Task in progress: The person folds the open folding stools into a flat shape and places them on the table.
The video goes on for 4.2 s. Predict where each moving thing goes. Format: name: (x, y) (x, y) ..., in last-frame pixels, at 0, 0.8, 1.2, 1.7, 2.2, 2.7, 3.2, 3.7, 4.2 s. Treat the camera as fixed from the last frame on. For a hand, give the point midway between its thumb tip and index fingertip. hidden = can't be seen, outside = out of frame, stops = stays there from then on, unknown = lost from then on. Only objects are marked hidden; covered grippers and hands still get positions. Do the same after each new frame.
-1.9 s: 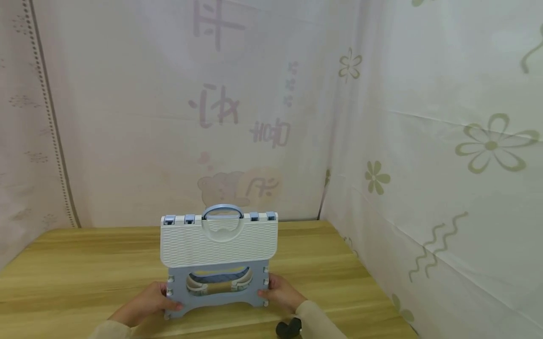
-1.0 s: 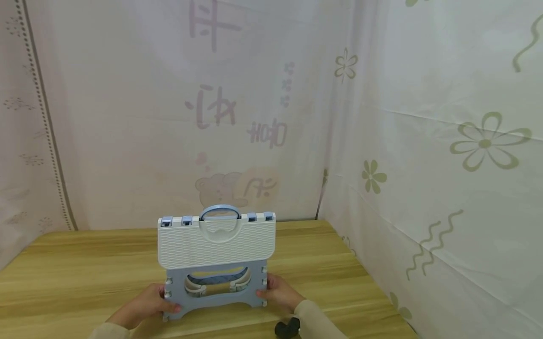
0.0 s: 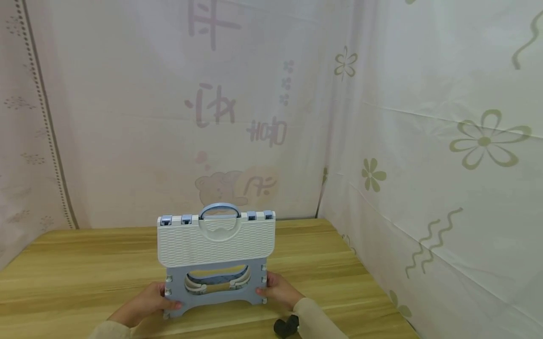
left hand: (192, 299) (192, 299) (187, 300) (176, 295) (180, 298) stops
right hand: (264, 283) (264, 284) (273, 290) (269, 284) stops

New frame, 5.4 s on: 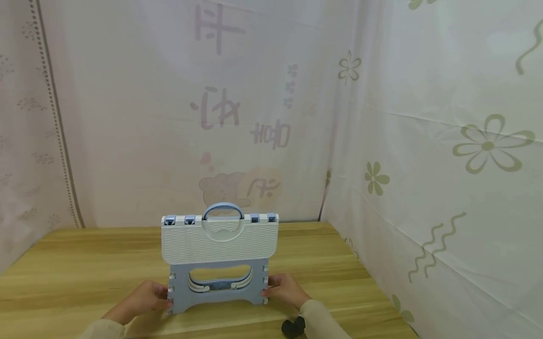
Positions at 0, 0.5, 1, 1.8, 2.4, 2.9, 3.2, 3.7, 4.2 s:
left hand: (181, 301) (182, 301) (182, 300) (186, 290) (191, 287) (191, 291) (191, 292) (190, 294) (188, 303)

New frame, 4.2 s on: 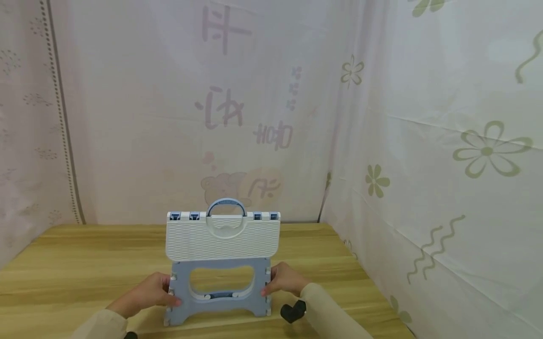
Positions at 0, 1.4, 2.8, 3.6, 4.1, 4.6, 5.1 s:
left hand: (190, 297) (188, 310) (188, 308) (186, 308) (186, 308) (185, 308) (187, 301)

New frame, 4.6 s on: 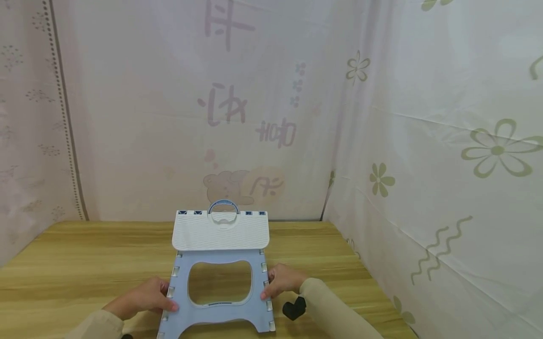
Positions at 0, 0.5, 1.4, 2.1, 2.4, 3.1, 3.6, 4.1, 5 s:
blue and white folding stool: (220, 263) (219, 264) (219, 264) (219, 268) (220, 269) (219, 273) (219, 280) stops
left hand: (186, 306) (188, 298) (188, 294) (189, 301) (189, 303) (189, 308) (188, 315) stops
right hand: (272, 293) (273, 295) (268, 290) (268, 295) (269, 296) (270, 299) (270, 304) stops

